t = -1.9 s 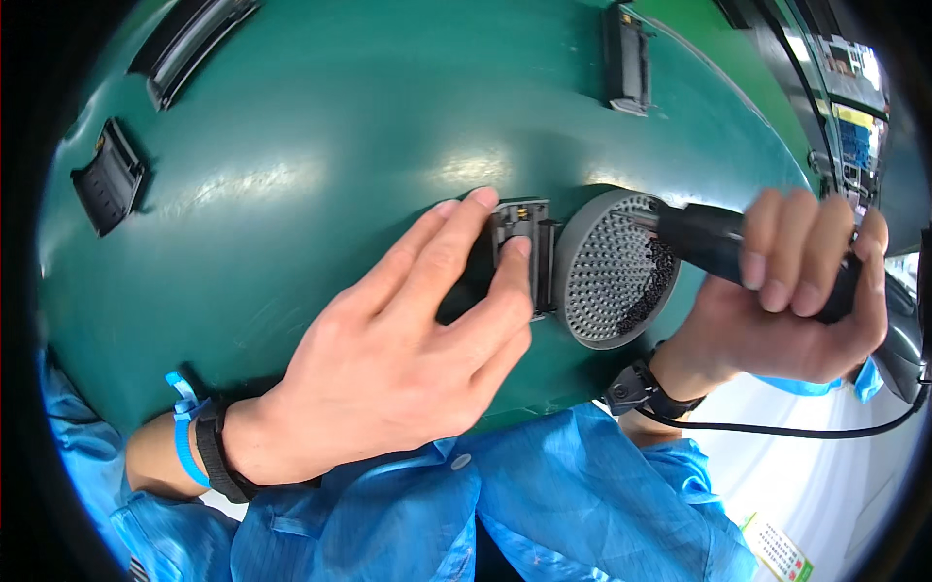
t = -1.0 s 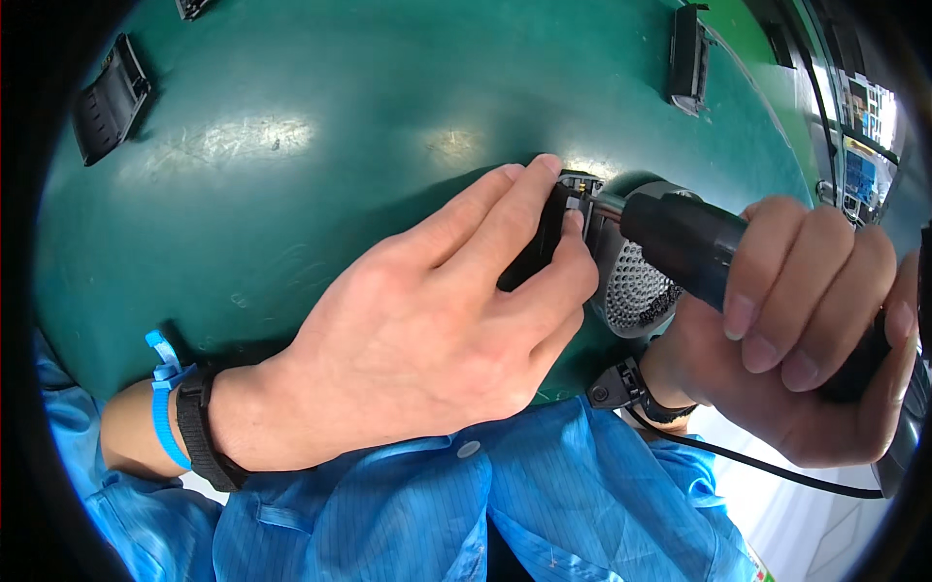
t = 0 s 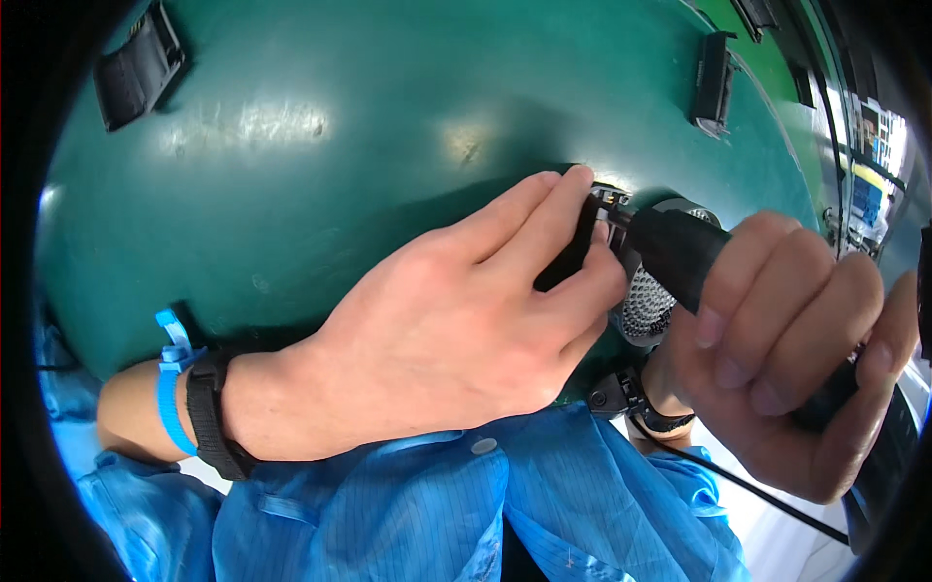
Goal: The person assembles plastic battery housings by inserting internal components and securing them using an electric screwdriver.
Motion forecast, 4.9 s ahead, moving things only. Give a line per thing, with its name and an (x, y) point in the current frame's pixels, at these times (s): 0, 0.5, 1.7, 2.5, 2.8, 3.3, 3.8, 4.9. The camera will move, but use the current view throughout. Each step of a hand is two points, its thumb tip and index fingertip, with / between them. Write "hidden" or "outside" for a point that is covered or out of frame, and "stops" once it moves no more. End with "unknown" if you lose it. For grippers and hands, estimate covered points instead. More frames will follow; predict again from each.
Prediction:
black electric screwdriver: (757, 313) (806, 338) (746, 295) (723, 418) (729, 391) (716, 423) (822, 381) (835, 387)
black plastic battery housing: (597, 236) (562, 246) (561, 232) (593, 215) (587, 202) (594, 207) (595, 225) hidden
left hand: (539, 311)/(552, 288) (496, 304)/(544, 269) (505, 302)/(601, 225) (508, 276)/(626, 201) (510, 264)/(619, 186) (543, 265)/(644, 199) (534, 285)/(603, 233) (691, 96)/(709, 52)
right hand: (888, 371)/(888, 314) (862, 419)/(870, 389) (863, 386)/(854, 353) (780, 501)/(813, 440) (775, 498)/(818, 421) (775, 515)/(810, 442) (805, 383)/(808, 336) (855, 373)/(850, 365)

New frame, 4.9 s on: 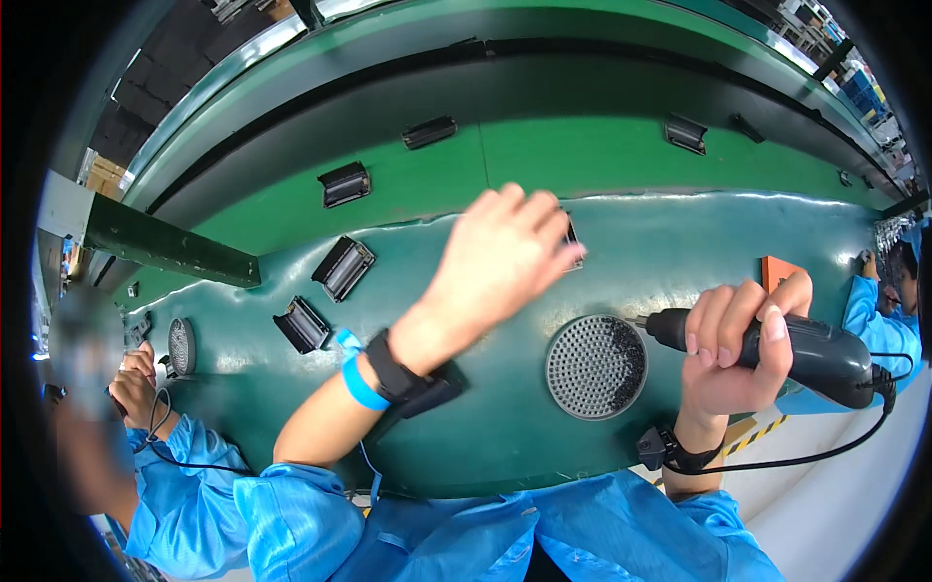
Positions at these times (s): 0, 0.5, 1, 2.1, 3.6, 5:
black electric screwdriver: (765, 345) (700, 336) (658, 332) (637, 285) (583, 329) (669, 351)
black plastic battery housing: (572, 242) (507, 346) (524, 370) (555, 341) (558, 347) (540, 329)
left hand: (560, 248)/(551, 214) (497, 382)/(502, 342) (500, 417)/(517, 372) (542, 383)/(541, 352) (541, 388)/(543, 372) (527, 382)/(528, 342)
right hand: (775, 316)/(774, 313) (763, 324)/(739, 314) (715, 314)/(686, 309) (678, 246)/(662, 229) (608, 328)/(589, 286) (729, 354)/(700, 333)

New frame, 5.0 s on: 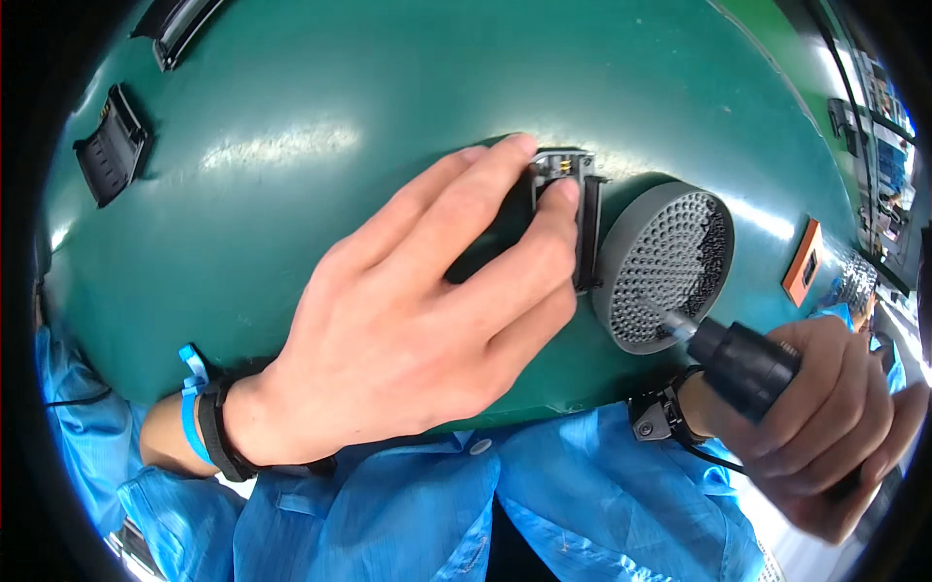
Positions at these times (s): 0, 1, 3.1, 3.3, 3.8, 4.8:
black electric screwdriver: (794, 407) (722, 426) (847, 333) (796, 278) (784, 275) (818, 361)
black plastic battery housing: (565, 218) (559, 209) (574, 232) (569, 229) (570, 228) (540, 234)
left hand: (501, 301)/(537, 236) (494, 282)/(526, 232) (512, 305)/(531, 266) (507, 301)/(525, 265) (509, 296)/(528, 265) (505, 309)/(533, 259)
right hand: (867, 499)/(872, 464) outside/(820, 510) unknown

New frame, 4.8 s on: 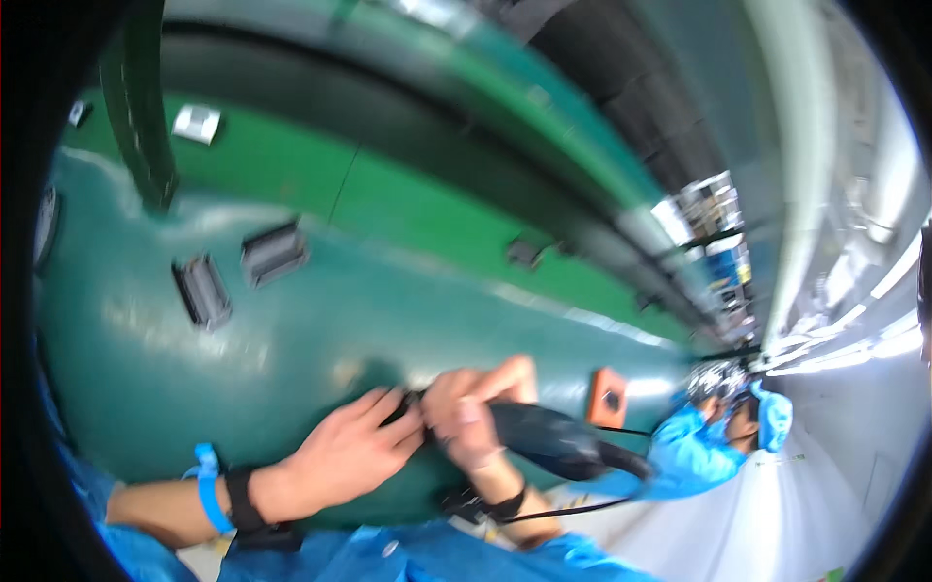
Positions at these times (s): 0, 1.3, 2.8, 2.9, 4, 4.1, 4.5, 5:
black electric screwdriver: (513, 428) (573, 372) (520, 369) (518, 369) (495, 401) (489, 394) (473, 380) (473, 379)
black plastic battery housing: (412, 415) (389, 394) (378, 351) (377, 351) (403, 362) (402, 362) (408, 374) (409, 376)
left hand: (397, 451)/(410, 426) (304, 386)/(302, 341) (359, 388)/(381, 351) (358, 387)/(381, 351) (364, 388)/(393, 357) (364, 387)/(393, 356) (364, 393)/(389, 365) (360, 383)/(384, 362)
right hand: (462, 393)/(486, 383) (605, 348)/(595, 356) (573, 367)/(558, 366) (572, 368)/(557, 366) (553, 385)/(537, 377) (537, 381)/(524, 372) (522, 373)/(512, 363) (520, 377)/(512, 365)

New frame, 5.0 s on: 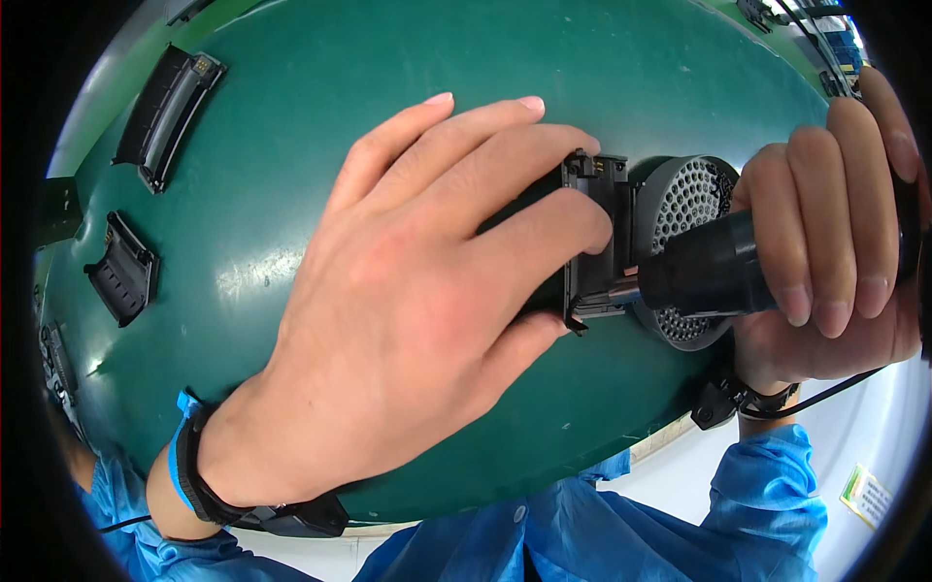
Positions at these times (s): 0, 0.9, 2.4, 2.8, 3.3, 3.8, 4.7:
black electric screwdriver: (786, 255) (795, 345) (897, 202) (798, 144) (820, 145) (782, 127) (800, 122)
black plastic battery housing: (596, 240) (601, 237) (573, 246) outside stops
black battery housing with silver face: (189, 9) (189, 9) (189, 9) (189, 9) outside (395, 65) (515, 194)
left hand: (511, 292)/(548, 237) (532, 307)/(588, 238) (543, 334)/(561, 264) outside outside (323, 120)/(349, 64) (737, 393)/(869, 270)

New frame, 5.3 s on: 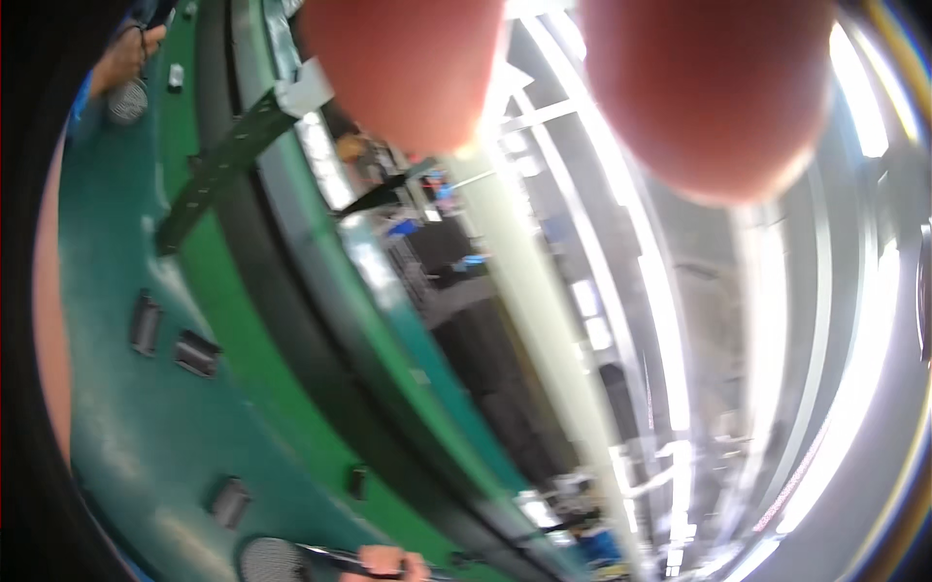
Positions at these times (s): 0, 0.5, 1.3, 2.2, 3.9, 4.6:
black electric screwdriver: (376, 566) outside (411, 559) (393, 549) (480, 574) outside
black battery housing with silver face: (230, 501) (230, 501) (254, 534) (245, 541) (249, 552) (249, 552)
left hand: outside/(348, 580) (295, 557)/(305, 536) (226, 549)/(253, 547) (218, 559)/(236, 548) outside outside
right hand: (426, 563)/(413, 574) outside (398, 560)/(401, 556) (412, 542)/(408, 544) (439, 526)/(446, 535) outside

